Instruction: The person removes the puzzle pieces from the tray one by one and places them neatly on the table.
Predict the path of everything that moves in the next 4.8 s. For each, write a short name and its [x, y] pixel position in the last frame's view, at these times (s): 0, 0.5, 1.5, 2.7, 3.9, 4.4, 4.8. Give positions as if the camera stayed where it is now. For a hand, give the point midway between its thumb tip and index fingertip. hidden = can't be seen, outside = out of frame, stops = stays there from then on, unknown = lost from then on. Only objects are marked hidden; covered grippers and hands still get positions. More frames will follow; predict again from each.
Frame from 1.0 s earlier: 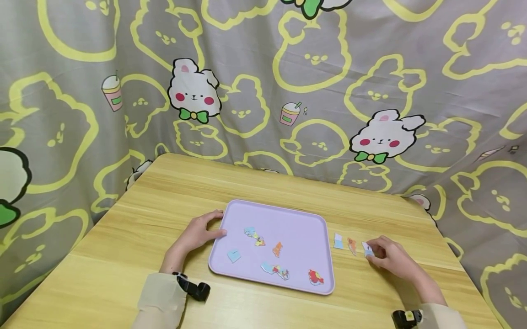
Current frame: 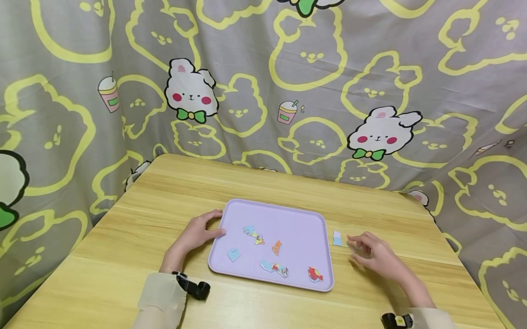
red puzzle piece: [315, 274] [315, 274] [315, 274] [313, 271] [325, 256] [340, 252] [349, 251]
right hand: [352, 251] [334, 258] [315, 276] [311, 275] [326, 261] [341, 257] [351, 255]

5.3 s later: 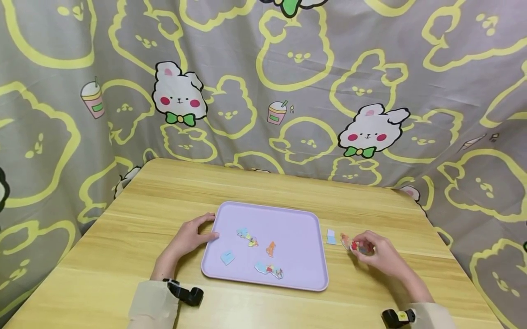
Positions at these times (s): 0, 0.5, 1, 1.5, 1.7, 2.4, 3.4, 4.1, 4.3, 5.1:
red puzzle piece: [355, 247] [363, 246] [369, 245] [375, 245] [376, 246] [375, 245] hidden hidden [375, 246] [375, 246]
right hand: [356, 251] [365, 250] [372, 249] [377, 249] [377, 249] [376, 249] [361, 245] [336, 244] [327, 246] [299, 256]

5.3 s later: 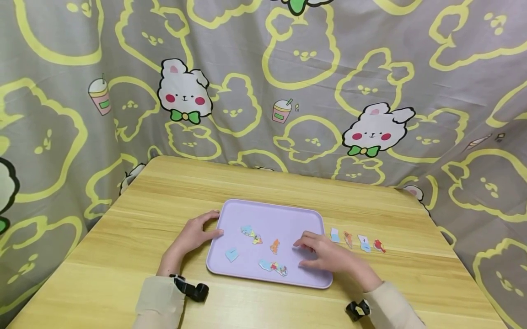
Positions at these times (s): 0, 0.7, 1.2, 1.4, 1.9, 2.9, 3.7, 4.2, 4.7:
long blue and red puzzle piece: [273, 267] [273, 263] [272, 261] [272, 261] [272, 259] [281, 258] [297, 258] [312, 257] [327, 257]
right hand: [297, 259] [279, 269] [278, 270] [279, 269] [278, 268] [287, 268] [303, 270] [319, 269] [332, 267]

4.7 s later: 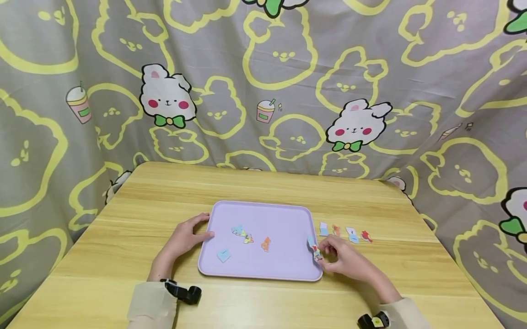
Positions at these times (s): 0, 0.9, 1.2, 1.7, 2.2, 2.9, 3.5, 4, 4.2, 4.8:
long blue and red puzzle piece: [315, 250] [328, 251] [328, 251] [328, 252] [326, 250] stops
right hand: [321, 260] [333, 262] [333, 263] [333, 262] [318, 255] [280, 251] [265, 251] stops

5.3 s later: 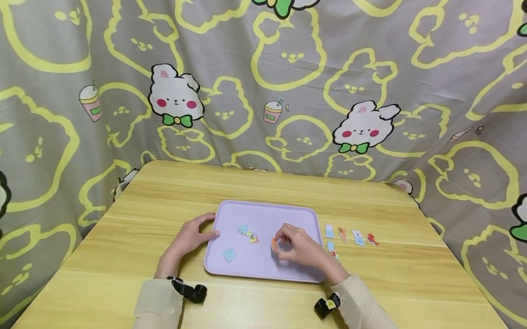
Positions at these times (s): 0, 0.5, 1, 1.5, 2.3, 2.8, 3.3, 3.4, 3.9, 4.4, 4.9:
small orange puzzle piece: [274, 244] [287, 245] [301, 246] [316, 246] [335, 248] [343, 251] [346, 252] stops
right hand: [277, 249] [289, 250] [302, 250] [319, 251] [337, 252] [346, 255] [348, 256] [348, 257] [341, 253] [309, 247] [274, 245]

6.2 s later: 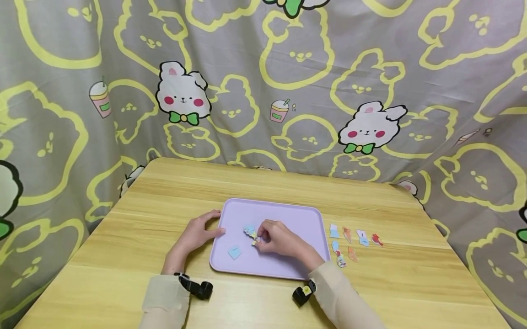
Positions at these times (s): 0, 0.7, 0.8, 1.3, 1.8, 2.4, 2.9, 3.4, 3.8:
blue and yellow puzzle piece: [252, 235] [259, 233] [264, 233] [285, 235] [304, 240] [329, 245] [344, 249] [358, 253] [366, 256]
right hand: [258, 244] [265, 242] [269, 242] [290, 246] [312, 252] [336, 258] [352, 262] [368, 267] [375, 269]

